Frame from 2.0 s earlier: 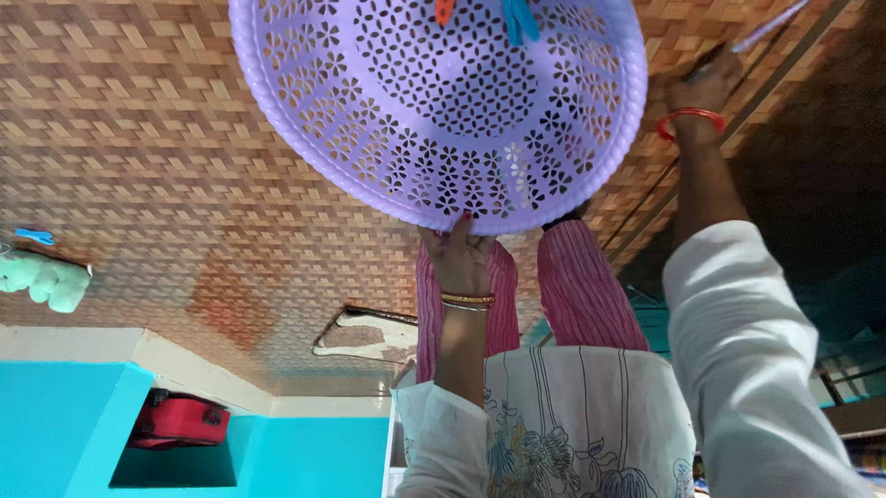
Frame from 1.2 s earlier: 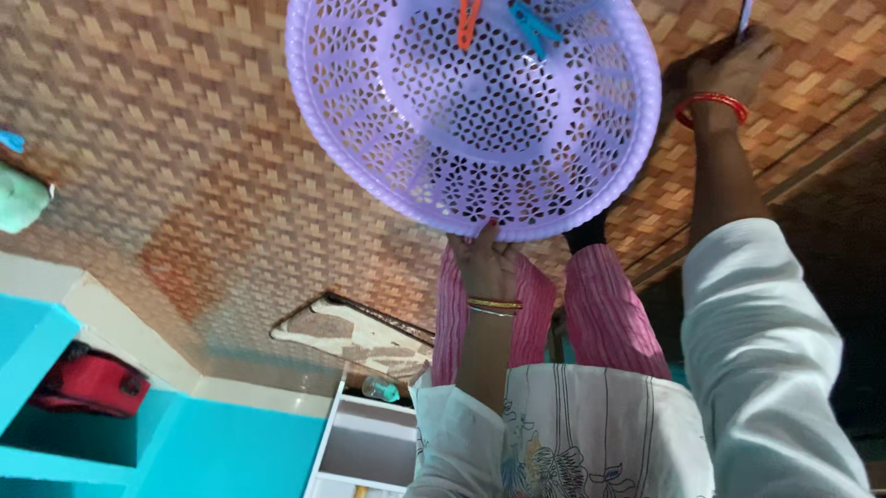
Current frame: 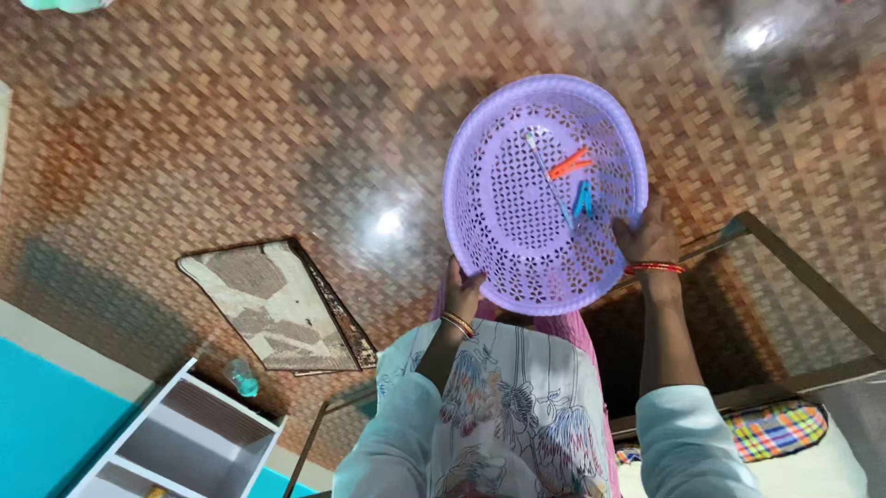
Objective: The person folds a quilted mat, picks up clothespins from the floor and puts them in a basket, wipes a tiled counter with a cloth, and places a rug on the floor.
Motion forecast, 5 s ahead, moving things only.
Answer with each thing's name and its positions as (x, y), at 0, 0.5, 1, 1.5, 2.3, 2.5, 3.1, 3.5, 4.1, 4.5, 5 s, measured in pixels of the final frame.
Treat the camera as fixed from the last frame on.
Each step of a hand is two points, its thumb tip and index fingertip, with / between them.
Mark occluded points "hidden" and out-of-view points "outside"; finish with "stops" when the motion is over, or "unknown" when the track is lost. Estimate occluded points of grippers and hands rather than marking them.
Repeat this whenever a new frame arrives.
large purple plastic basket: (544, 194) (526, 193) (561, 130) (545, 71) (535, 66) (537, 70) (595, 80) (579, 99) (557, 75) (578, 87) (591, 106)
thin pen: (550, 180) (530, 179) hidden hidden (532, 54) (542, 59) (599, 70) (582, 85) (563, 64) (563, 65) (585, 89)
blue clothespin: hidden outside outside outside outside outside (805, 25) (710, 80) (694, 71) (647, 49) (651, 71)
orange clothespin: hidden outside outside outside hidden hidden hidden (705, 66) (713, 45) (664, 4) (656, 21)
left hand: (483, 275)/(469, 252) (463, 271)/(455, 243) (524, 227)/(526, 217) (530, 182)/(514, 167) (549, 157)/(532, 151) (548, 156)/(533, 149) (577, 169)/(553, 158) (559, 185)/(542, 171) (558, 166)/(544, 159) (553, 181)/(545, 171) (533, 208)/(520, 188)
right hand: (614, 219)/(646, 187) (612, 220)/(626, 197) (755, 150)/(758, 114) (729, 43)/(725, 20) outside (652, 15)/outside (783, 55)/(805, 47) (701, 110)/(705, 99) (688, 96)/(694, 75) (671, 103)/(657, 78) (692, 172)/(684, 149)

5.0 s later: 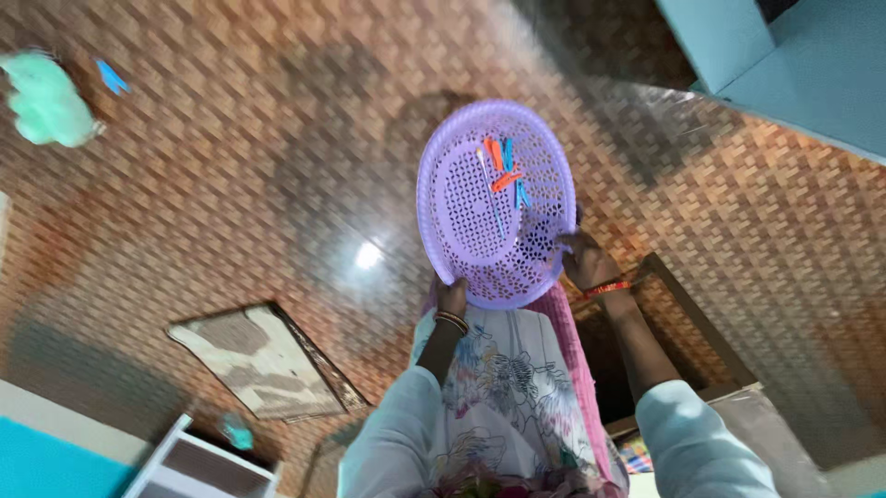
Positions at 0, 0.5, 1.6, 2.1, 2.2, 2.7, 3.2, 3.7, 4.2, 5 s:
large purple plastic basket: (496, 203) (540, 238) outside outside outside (869, 122) (789, 116) (797, 102) outside outside
thin pen: (490, 191) hidden outside outside outside (883, 83) (818, 64) (831, 57) outside outside
blue clothespin: (522, 194) (618, 255) outside outside outside outside (853, 108) (850, 92) outside outside
orange clothespin: (505, 181) (585, 216) outside outside outside outside outside outside outside outside
left hand: (464, 279)/(454, 261) (480, 318)/(462, 281) (778, 302)/(786, 230) (884, 227)/outside (883, 218)/outside (769, 215)/(752, 167) (721, 226)/(697, 193) (726, 210)/(699, 175) outside outside
right hand: (568, 255)/(560, 239) (629, 319)/(632, 285) (864, 363)/outside outside outside outside outside outside outside outside

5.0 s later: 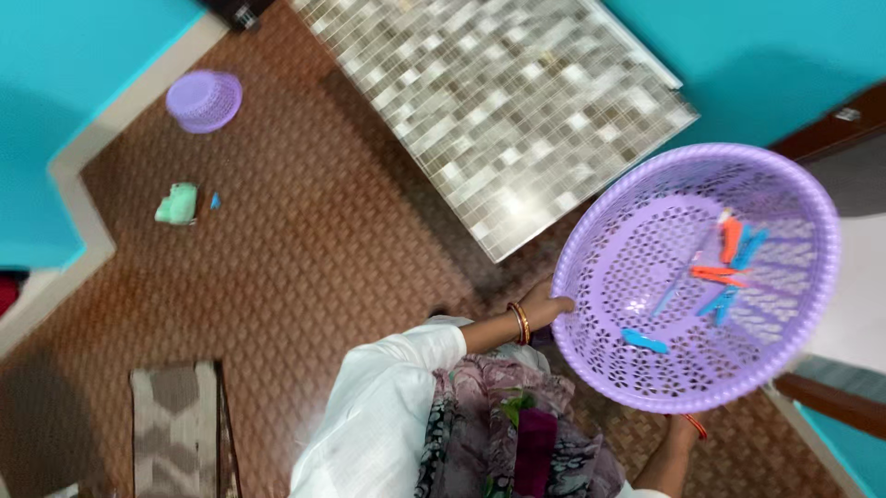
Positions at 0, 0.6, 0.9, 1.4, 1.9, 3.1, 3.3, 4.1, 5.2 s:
large purple plastic basket: (692, 277) (391, 220) (288, 259) (221, 279) (191, 244) (171, 238) (202, 228) (268, 217) (94, 278)
thin pen: (691, 264) (386, 220) (293, 264) (220, 284) (191, 243) (166, 236) (198, 227) (267, 220) (84, 294)
blue clothespin: (720, 304) (414, 224) (304, 243) (228, 252) (197, 219) (172, 217) (202, 207) (263, 199) (85, 266)
orange clothespin: (716, 275) (398, 210) (286, 243) (212, 260) (185, 229) (165, 227) (197, 218) (264, 211) (82, 280)
blue clothespin: (644, 340) (399, 287) (321, 289) (250, 267) (211, 227) (151, 207) (180, 196) (248, 191) (78, 257)
blue clothespin: (215, 202) (215, 202) (215, 202) (215, 202) (215, 202) (215, 202) (215, 202) hidden (80, 276)
left hand: (570, 306)/(578, 293) (367, 295)/(364, 277) (307, 330)/(307, 321) (257, 320)/(261, 319) (222, 278)/(232, 280) (180, 248)/(187, 248) (205, 232)/(209, 233) (259, 209)/(262, 213) (141, 279)/(149, 286)
right hand: (684, 369)/(692, 360) (458, 272)/(455, 254) (346, 279)/(335, 261) (258, 222)/(249, 221) (192, 185)/(186, 188) (133, 172)/(131, 176) (175, 169)/(174, 172) (250, 182)/(247, 186) (74, 233)/(71, 242)

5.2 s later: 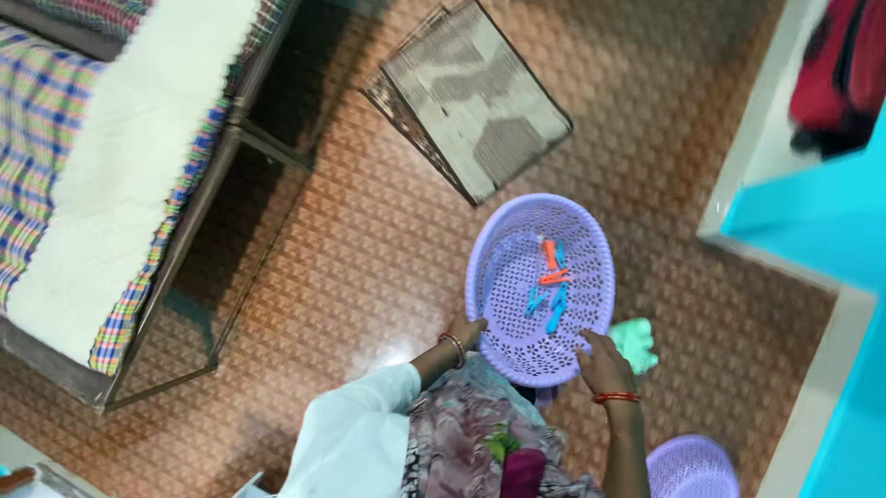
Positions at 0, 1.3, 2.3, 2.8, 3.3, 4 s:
large purple plastic basket: (540, 289) (603, 16) outside outside outside outside
thin pen: (540, 263) outside outside outside outside hidden
blue clothespin: (559, 297) (633, 33) outside outside outside hidden
orange clothespin: (554, 278) outside outside outside outside outside
blue clothespin: (554, 320) (630, 61) outside outside outside hidden
blue clothespin: (534, 300) (579, 82) outside outside outside hidden
left hand: (486, 320)/(484, 308) (535, 116)/(532, 108) outside outside outside outside
right hand: (578, 348)/(582, 328) (653, 106)/(653, 87) outside outside outside outside

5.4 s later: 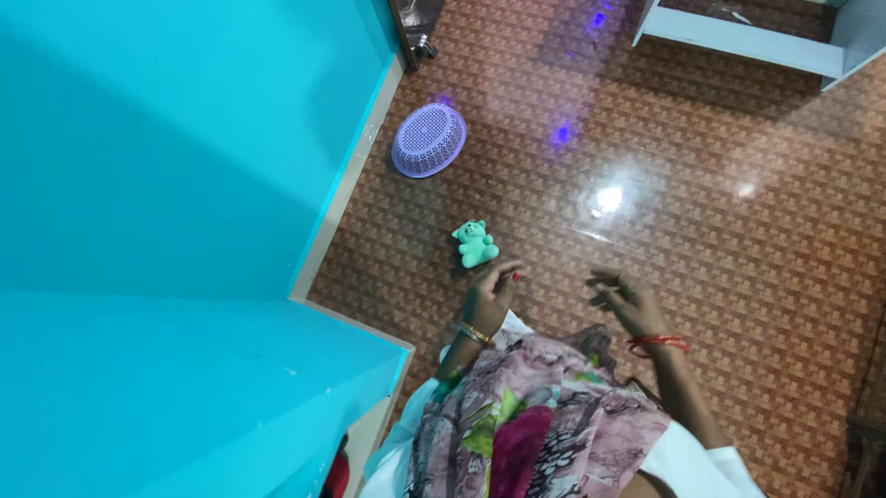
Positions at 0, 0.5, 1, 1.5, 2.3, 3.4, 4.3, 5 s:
small purple plastic basket: (429, 140) (429, 140) (429, 140) (429, 140) (429, 140) (454, 119) (460, 166) (457, 142)
left hand: (515, 275)/(518, 264) (527, 174)/(529, 162) (544, 40)/(541, 35) (492, 24)/(488, 22) (443, 89)/(437, 93) (461, 142)/(465, 157) (491, 161)/(490, 190) (498, 160)/(491, 182)
right hand: (602, 288)/(593, 273) (621, 182)/(614, 173) (667, 24)/(660, 19) outside (469, 26)/(458, 32) unknown

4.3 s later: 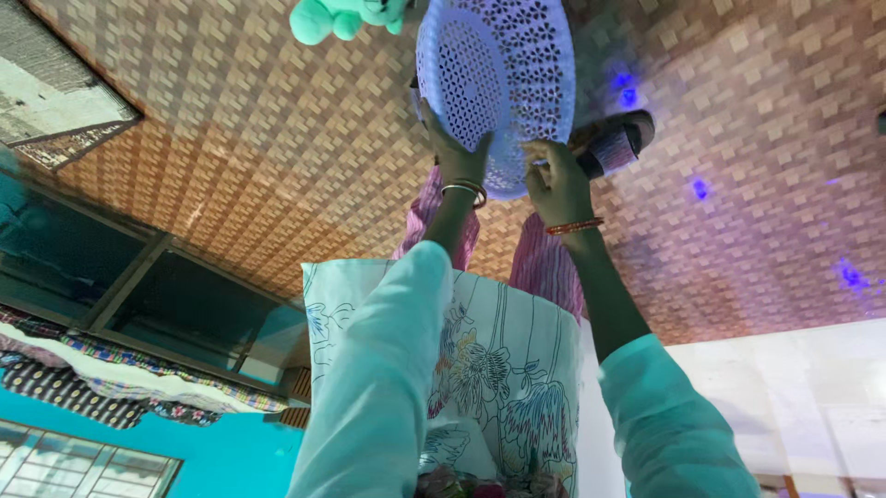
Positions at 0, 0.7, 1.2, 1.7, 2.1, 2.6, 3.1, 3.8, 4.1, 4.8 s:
small purple plastic basket: (494, 86) (494, 173) outside outside outside outside outside hidden hidden hidden
left hand: (489, 134)/(423, 106) (420, 201)/(394, 151) (403, 464)/(334, 392) outside (119, 487)/(126, 449) outside outside unknown
right hand: (529, 172)/(527, 149) (590, 254)/(609, 221) outside/(645, 479) outside outside outside outside unknown

